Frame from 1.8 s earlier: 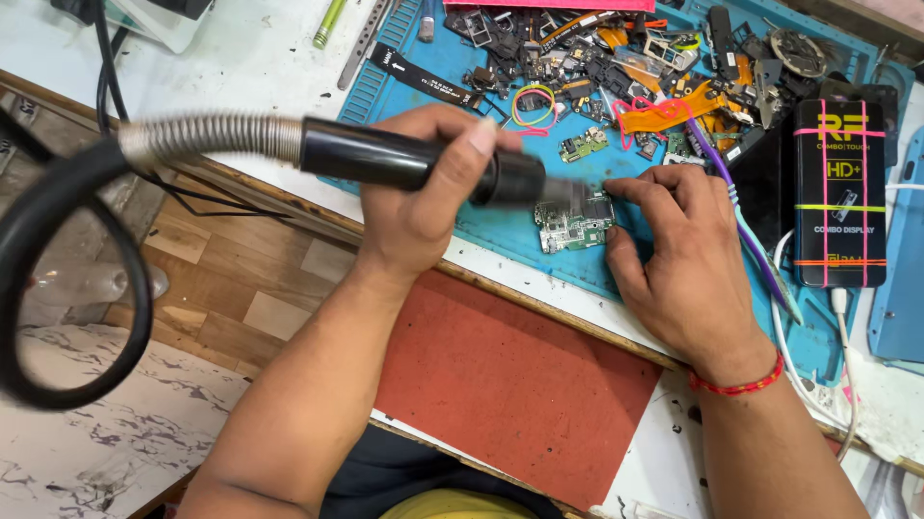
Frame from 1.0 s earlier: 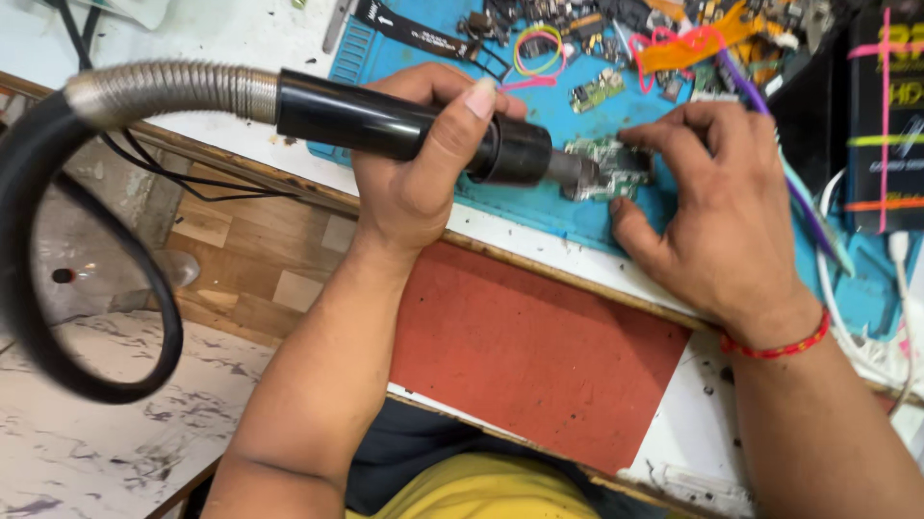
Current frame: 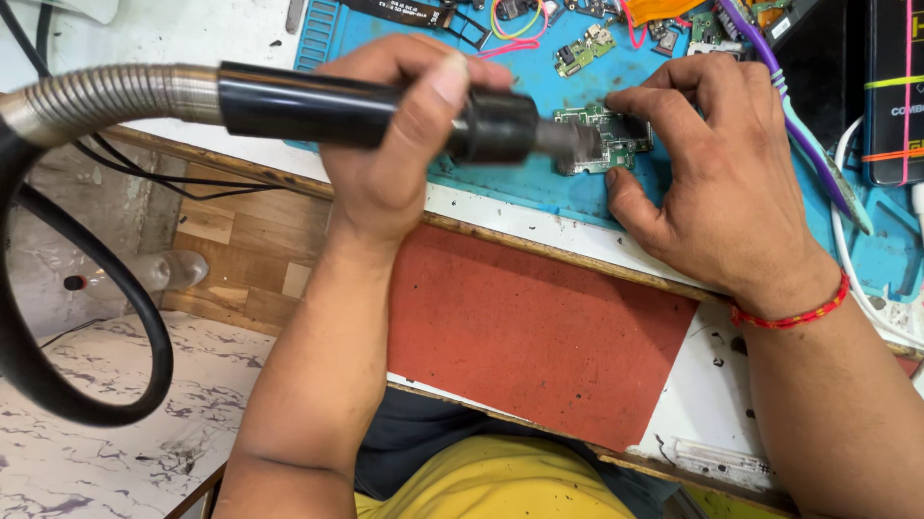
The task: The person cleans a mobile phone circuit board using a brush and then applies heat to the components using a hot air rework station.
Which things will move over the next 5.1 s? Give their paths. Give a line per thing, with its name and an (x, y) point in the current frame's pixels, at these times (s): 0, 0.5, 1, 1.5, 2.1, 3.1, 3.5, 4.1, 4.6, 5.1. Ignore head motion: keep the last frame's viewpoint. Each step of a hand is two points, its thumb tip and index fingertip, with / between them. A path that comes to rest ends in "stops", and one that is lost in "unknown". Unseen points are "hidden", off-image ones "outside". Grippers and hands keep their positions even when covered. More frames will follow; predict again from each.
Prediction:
black hot air gun: (372, 115) (376, 113) (372, 109) (388, 113) (397, 114) (396, 106) (397, 104) (399, 114) (389, 117) (387, 127)
green phone circuit board: (602, 137) (603, 139) (605, 135) (594, 124) (593, 133) (585, 145) (584, 146) (583, 142) (588, 138) (592, 137)
left hand: (450, 77)/(469, 82) (455, 62)/(469, 78) (452, 70)/(471, 79) (461, 71)/(483, 82) (470, 74)/(496, 81) (458, 61)/(482, 77) (453, 54)/(472, 63) (470, 72)/(487, 71) (456, 68)/(472, 70) (462, 79)/(479, 94)
right hand: (621, 177)/(620, 106) (630, 174)/(630, 99) (637, 170)/(630, 94) (649, 151)/(644, 70) (643, 149)/(642, 84) (642, 156)/(637, 100) (639, 162)/(634, 104) (636, 154)/(631, 97) (640, 151)/(634, 96) (645, 152)/(639, 96)

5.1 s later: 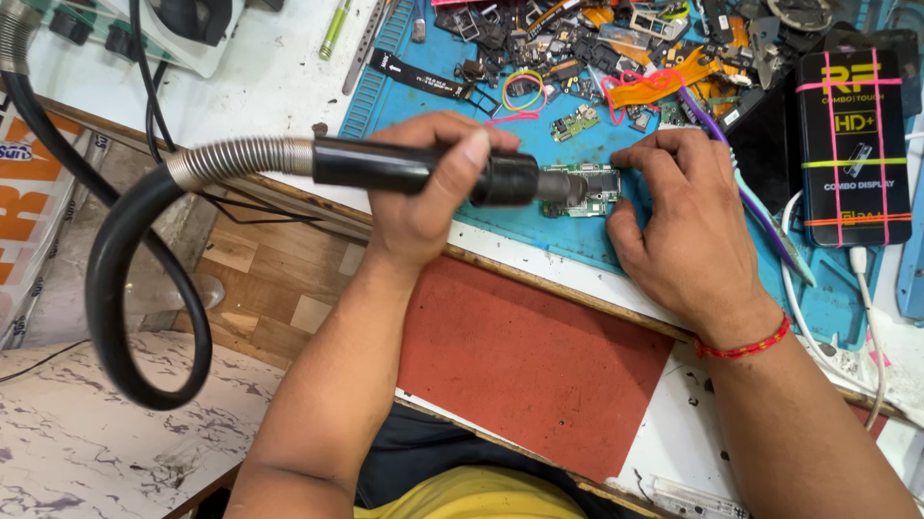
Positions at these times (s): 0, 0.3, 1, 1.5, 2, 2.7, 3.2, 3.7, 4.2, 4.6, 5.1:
black hot air gun: (422, 170) (420, 165) (424, 170) (414, 167) (396, 159) (398, 162) (421, 181) (426, 168) (422, 165) (425, 167) (425, 177)
left hand: (481, 140)/(493, 151) (477, 133)/(487, 134) (481, 138)/(489, 150) (467, 134)/(482, 136) (438, 122)/(451, 132) (443, 126)/(458, 135) (478, 153)/(488, 156) (482, 137)/(493, 135) (476, 140)/(489, 139) (479, 139)/(492, 138) (479, 143)/(492, 150)
right hand: (624, 205)/(620, 161) (625, 205)/(620, 161) (606, 220)/(612, 157) (612, 221)/(599, 163) (617, 215)/(611, 160) (615, 217)/(607, 163) (611, 216)/(615, 155) (627, 202)/(618, 152) (622, 205)/(620, 158) (621, 211)/(617, 164) (619, 214)/(613, 166)

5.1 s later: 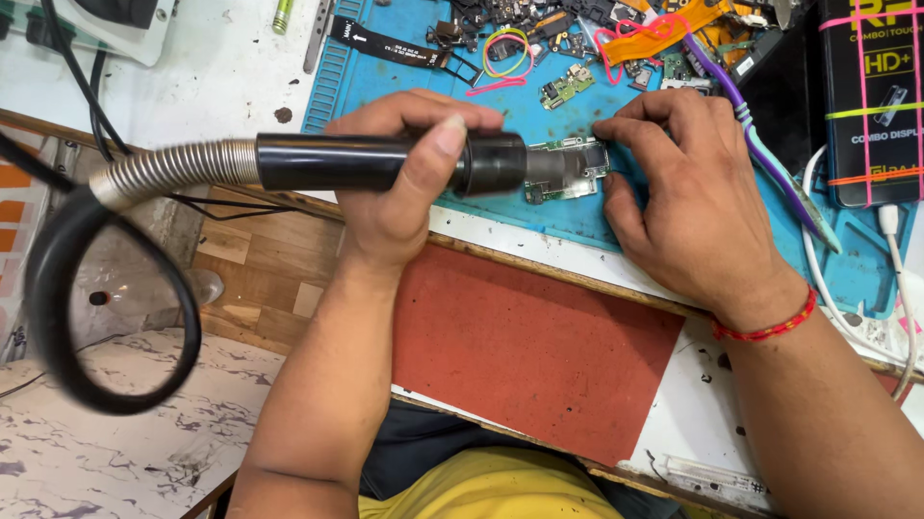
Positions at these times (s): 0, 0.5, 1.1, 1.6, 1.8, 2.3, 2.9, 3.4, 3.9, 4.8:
green phone circuit board: (566, 167) (565, 167) (567, 168) (572, 162) (572, 164) (571, 164) (570, 159) (576, 161) (584, 162) (589, 162)
left hand: (446, 119)/(465, 125) (445, 104)/(461, 102) (458, 118)/(473, 123) (450, 116)/(464, 120) (448, 115)/(463, 119) (458, 121)/(468, 127) (449, 124)/(467, 129) (438, 104)/(454, 105) (437, 118)/(458, 135) (436, 124)/(460, 134)

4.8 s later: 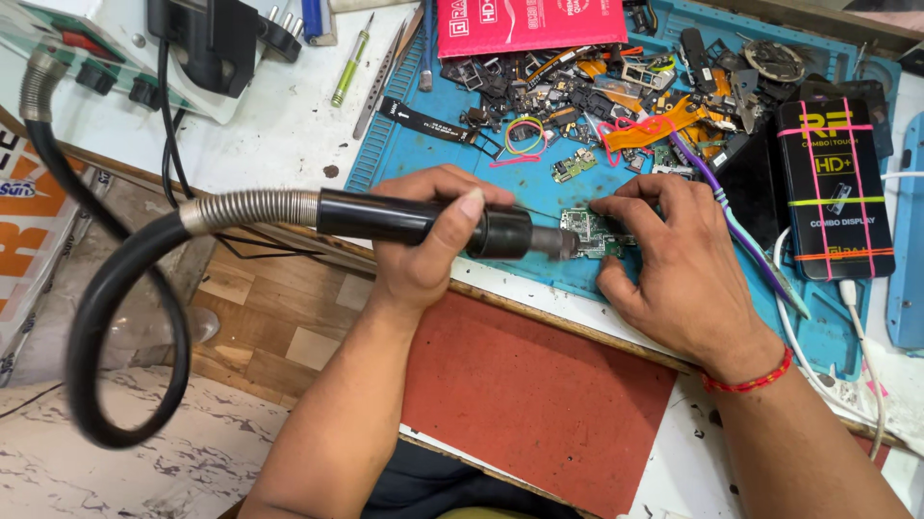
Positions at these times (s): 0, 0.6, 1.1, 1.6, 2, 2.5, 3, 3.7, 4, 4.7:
black hot air gun: (424, 223) (419, 215) (419, 227) (423, 233) (420, 232) (427, 237) (419, 215) (406, 220) (424, 234) (426, 237)
left hand: (476, 196)/(491, 203) (466, 188)/(484, 194) (474, 205)/(486, 207) (468, 199)/(476, 204) (470, 197)/(478, 200) (477, 205)/(485, 208) (480, 192)/(485, 197) (463, 193)/(469, 205) (476, 201)/(481, 211) (471, 205)/(477, 207)

